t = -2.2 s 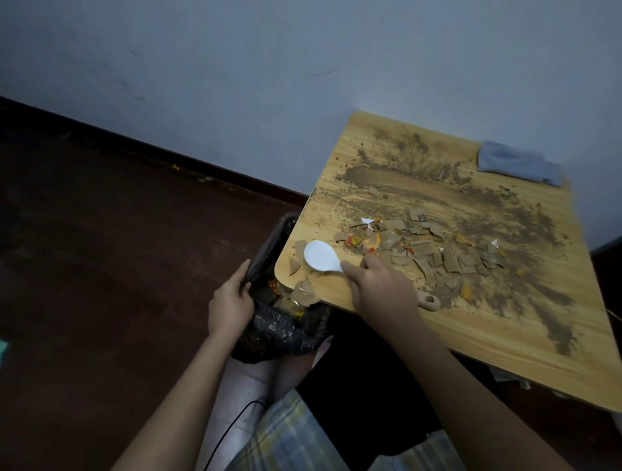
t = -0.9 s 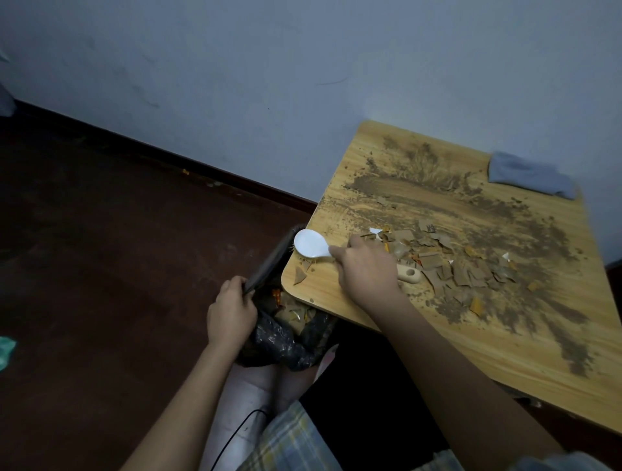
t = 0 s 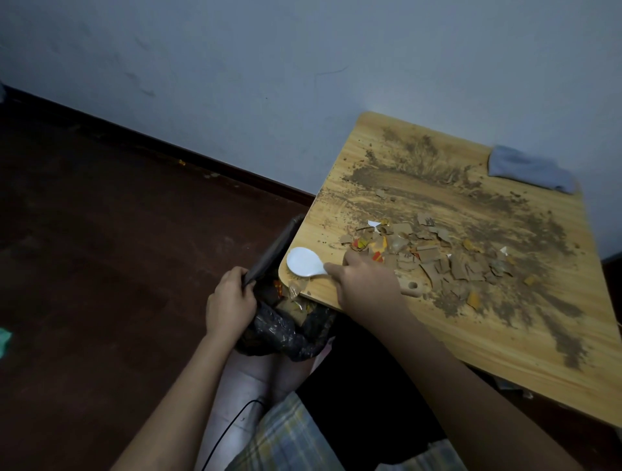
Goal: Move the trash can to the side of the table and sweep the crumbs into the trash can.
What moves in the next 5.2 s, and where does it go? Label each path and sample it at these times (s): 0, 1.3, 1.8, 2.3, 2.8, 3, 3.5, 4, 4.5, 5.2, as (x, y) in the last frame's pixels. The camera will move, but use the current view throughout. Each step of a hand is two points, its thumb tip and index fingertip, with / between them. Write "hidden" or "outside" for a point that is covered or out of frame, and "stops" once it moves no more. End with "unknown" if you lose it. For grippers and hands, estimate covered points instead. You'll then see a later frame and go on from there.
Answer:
white scrub brush with wooden handle: (326, 269) (387, 241) (404, 222) (381, 236) (356, 257) (359, 255) (351, 274) (323, 282) (345, 245) (323, 276)
pile of cardboard scraps and crumbs: (432, 253) (417, 258) (405, 257) (404, 257) (421, 256) (424, 253) (426, 255) (429, 256) stops
right hand: (337, 271)/(323, 259) (396, 246)/(390, 244) (418, 231)/(408, 228) (391, 239)/(382, 236) (363, 261)/(354, 249) (367, 259)/(358, 250) (359, 279)/(347, 266) (337, 302)/(328, 288) (356, 251)/(350, 245) (329, 281)/(320, 265)

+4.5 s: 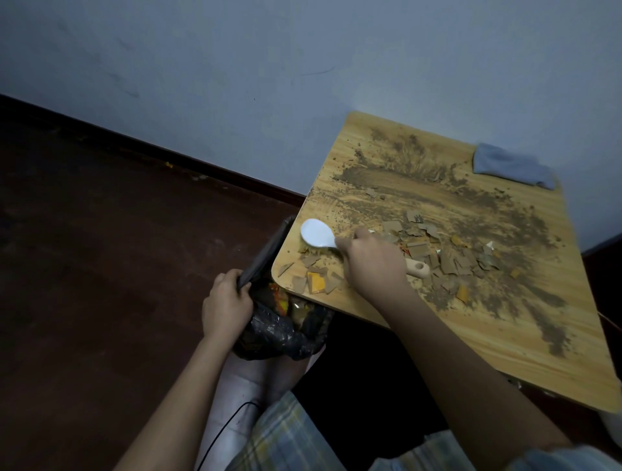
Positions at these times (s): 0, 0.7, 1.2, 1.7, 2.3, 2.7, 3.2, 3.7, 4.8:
white scrub brush with wooden handle: (337, 243) (315, 274) (329, 256) (324, 251) (303, 255) (325, 251) (365, 250) (325, 272) (307, 277)
right hand: (348, 249)/(342, 242) (322, 279)/(313, 263) (336, 262)/(328, 251) (332, 255)/(321, 243) (314, 260)/(307, 251) (332, 253)/(321, 244) (373, 254)/(368, 251) (334, 278)/(324, 264) (317, 279)/(304, 262)

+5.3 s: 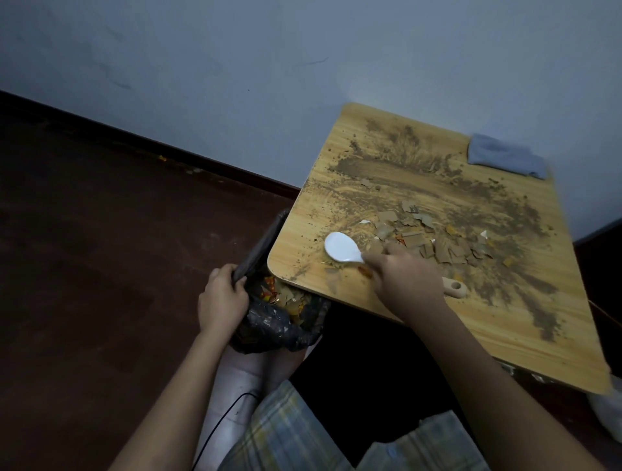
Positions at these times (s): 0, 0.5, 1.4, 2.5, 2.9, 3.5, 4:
white scrub brush with wooden handle: (363, 257) (336, 280) (392, 271) (326, 264) (335, 248) (298, 259) (366, 228)
left hand: (240, 277)/(241, 272) (242, 279)/(243, 273) (248, 275)/(249, 269) (241, 274)/(241, 268) (243, 271)/(243, 266) (232, 274)/(233, 268) (241, 264)/(241, 259)
right hand: (371, 262)/(362, 254) (345, 286)/(333, 271) (400, 276)/(393, 271) (335, 271)/(324, 259) (346, 252)/(338, 246) (303, 268)/(299, 255) (377, 234)/(371, 232)

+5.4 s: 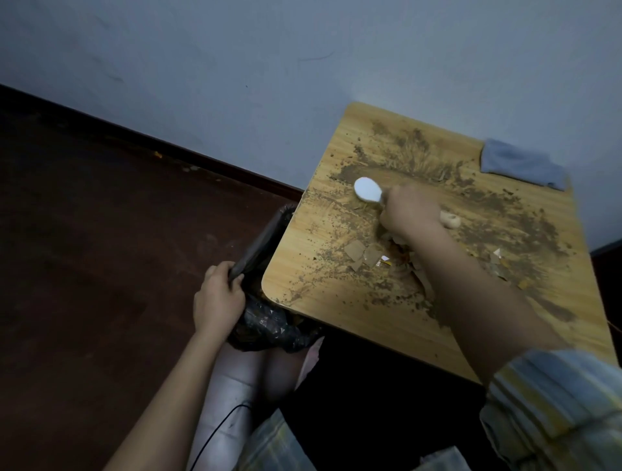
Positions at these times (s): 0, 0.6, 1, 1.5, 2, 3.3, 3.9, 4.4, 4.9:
white scrub brush with wooden handle: (383, 197) (361, 226) (373, 215) (383, 230) (418, 249) (374, 242) (343, 243) (318, 249) (358, 250)
trash can with black liner: (269, 299) (270, 306) (274, 309) (274, 310) (276, 314) stops
pile of cardboard scraps and crumbs: (413, 260) (414, 262) (417, 263) (419, 267) (413, 269) (419, 269) (424, 274) (432, 277) (433, 277)
left hand: (237, 276)/(236, 267) (236, 284)/(234, 275) (240, 285)/(240, 278) (240, 287)/(240, 278) (241, 291)/(242, 282) stops
right hand: (393, 206)/(389, 202) (373, 227)/(362, 224) (386, 225)/(376, 217) (394, 238)/(381, 228) (428, 258)/(418, 252) (384, 254)/(374, 238) (357, 255)/(342, 239) (330, 255)/(314, 238) (367, 259)/(357, 245)

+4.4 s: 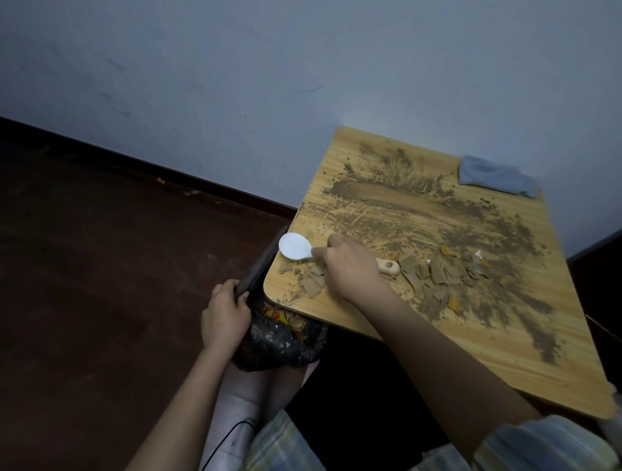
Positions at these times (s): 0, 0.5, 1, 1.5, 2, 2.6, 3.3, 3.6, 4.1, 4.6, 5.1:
white scrub brush with wooden handle: (314, 252) (350, 252) (341, 270) (331, 294) (329, 286) (304, 274) (338, 269) (334, 283) (326, 293) (335, 286) (324, 303)
pile of cardboard scraps and crumbs: (416, 271) (417, 272) (422, 272) (427, 276) (433, 274) stops
right hand: (325, 256)/(310, 242) (358, 259)/(349, 247) (349, 275)/(337, 262) (342, 298)/(326, 283) (339, 293)/(324, 277) (313, 278)/(302, 266) (346, 275)/(337, 265) (344, 289)/(331, 276) (335, 299)/(323, 286) (344, 293)/(330, 279) (334, 306)/(320, 292)

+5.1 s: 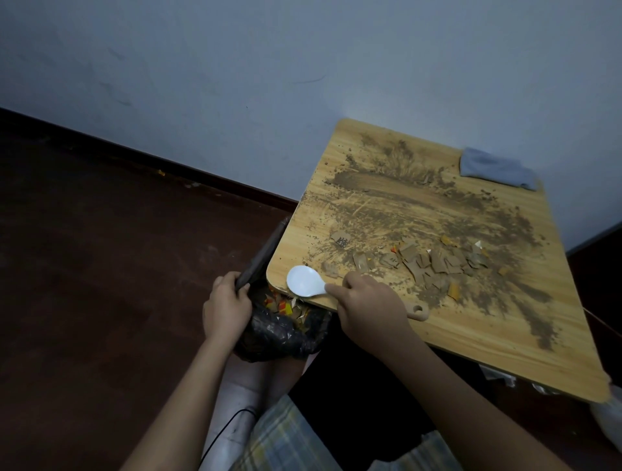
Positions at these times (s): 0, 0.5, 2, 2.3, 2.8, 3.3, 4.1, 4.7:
white scrub brush with wooden handle: (327, 288) (348, 257) (351, 244) (340, 262) (367, 277) (339, 289) (347, 259) (338, 258)
right hand: (337, 292)/(323, 279) (358, 264)/(347, 253) (362, 249)/(351, 242) (349, 264)/(338, 259) (377, 282)/(363, 269) (350, 293)/(333, 277) (356, 265)/(345, 250) (347, 265)/(337, 250)

